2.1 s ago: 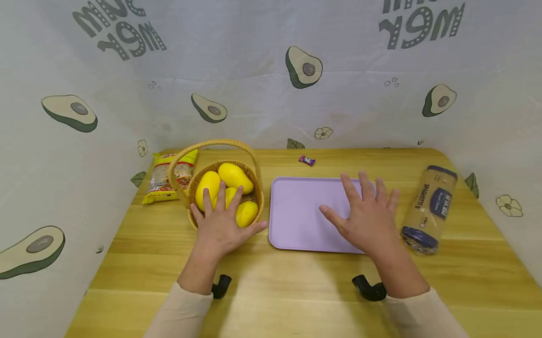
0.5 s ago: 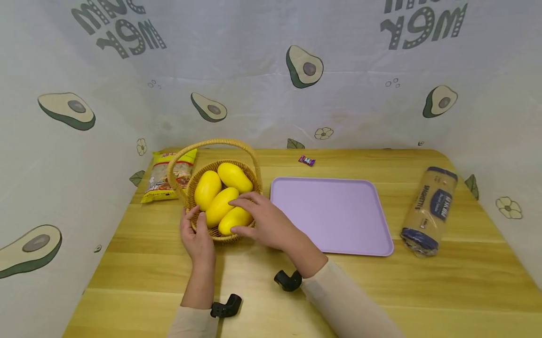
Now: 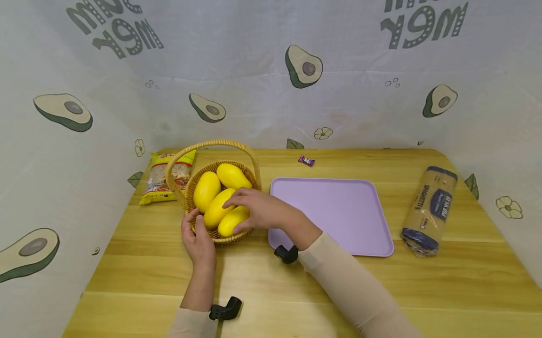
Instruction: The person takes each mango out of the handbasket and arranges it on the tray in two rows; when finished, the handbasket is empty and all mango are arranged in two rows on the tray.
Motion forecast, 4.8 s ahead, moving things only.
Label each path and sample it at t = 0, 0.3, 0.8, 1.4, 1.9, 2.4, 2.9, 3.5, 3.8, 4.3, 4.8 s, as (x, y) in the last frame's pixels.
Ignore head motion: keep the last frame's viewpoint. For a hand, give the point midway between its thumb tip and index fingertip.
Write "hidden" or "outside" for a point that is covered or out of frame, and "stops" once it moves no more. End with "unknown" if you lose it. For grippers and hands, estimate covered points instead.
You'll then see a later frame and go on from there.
yellow mango: (235, 221) (235, 221) (234, 220) (233, 221) (232, 217) (233, 203) (243, 213) (265, 223) (277, 218) (291, 196) (294, 194)
right hand: (237, 221) (239, 221) (240, 221) (240, 223) (238, 218) (241, 199) (250, 210) (266, 225) (279, 219) (289, 193) (302, 185)

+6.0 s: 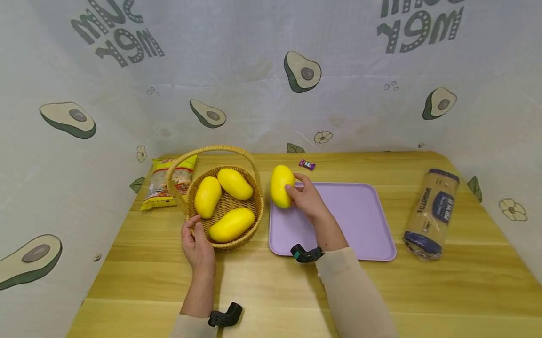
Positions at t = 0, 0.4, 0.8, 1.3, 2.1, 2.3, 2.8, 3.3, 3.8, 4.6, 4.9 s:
right hand: (300, 180) (298, 182) (301, 183) (300, 184) (306, 177) (302, 176) (273, 205) (238, 222) (232, 223) (231, 228) (232, 229)

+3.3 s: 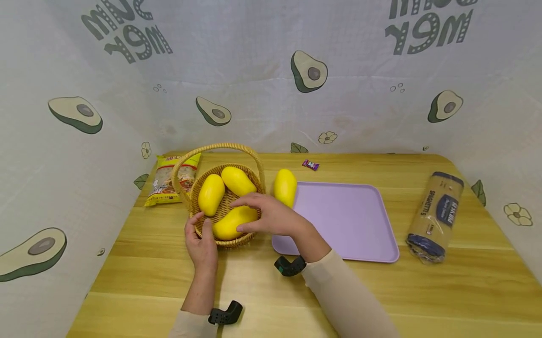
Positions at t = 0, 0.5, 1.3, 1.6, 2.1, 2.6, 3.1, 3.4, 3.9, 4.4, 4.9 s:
yellow mango: (235, 223) (235, 223) (231, 224) (231, 224) (231, 225) (230, 222) (231, 209) (237, 207) (252, 214) (268, 224) (290, 220)
right hand: (243, 220) (235, 222) (235, 227) (235, 227) (237, 228) (235, 224) (236, 208) (243, 206) (259, 213) (276, 223) (301, 220)

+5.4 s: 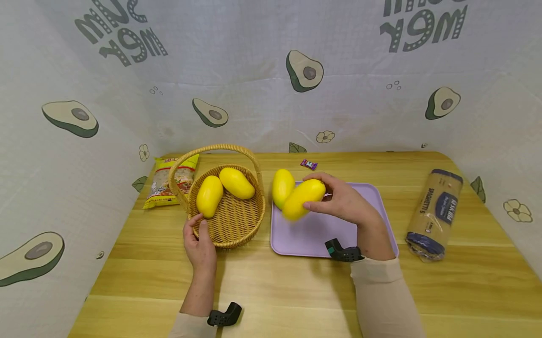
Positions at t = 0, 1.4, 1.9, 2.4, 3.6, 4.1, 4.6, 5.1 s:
yellow mango: (303, 200) (325, 185) stops
right hand: (315, 194) (332, 168) (332, 172) (334, 172) (308, 187) (257, 216) (219, 200) (213, 190)

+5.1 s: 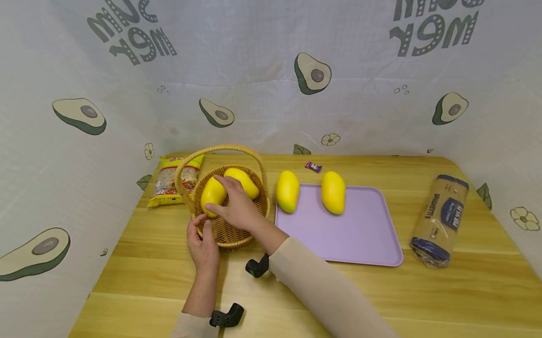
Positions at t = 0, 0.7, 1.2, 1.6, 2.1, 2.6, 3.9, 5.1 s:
yellow mango: (213, 195) (213, 195) (210, 198) (211, 198) (211, 197) (211, 197) (213, 190) (257, 220)
right hand: (218, 190) (215, 186) (211, 189) (212, 189) (214, 191) (215, 192) (220, 182) (262, 215)

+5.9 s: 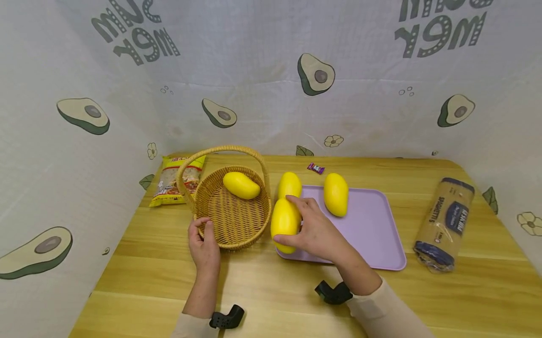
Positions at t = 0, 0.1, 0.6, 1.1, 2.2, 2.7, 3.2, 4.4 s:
right hand: (291, 219) (291, 220) (291, 226) (291, 229) (291, 228) (294, 225) (291, 222) (228, 204)

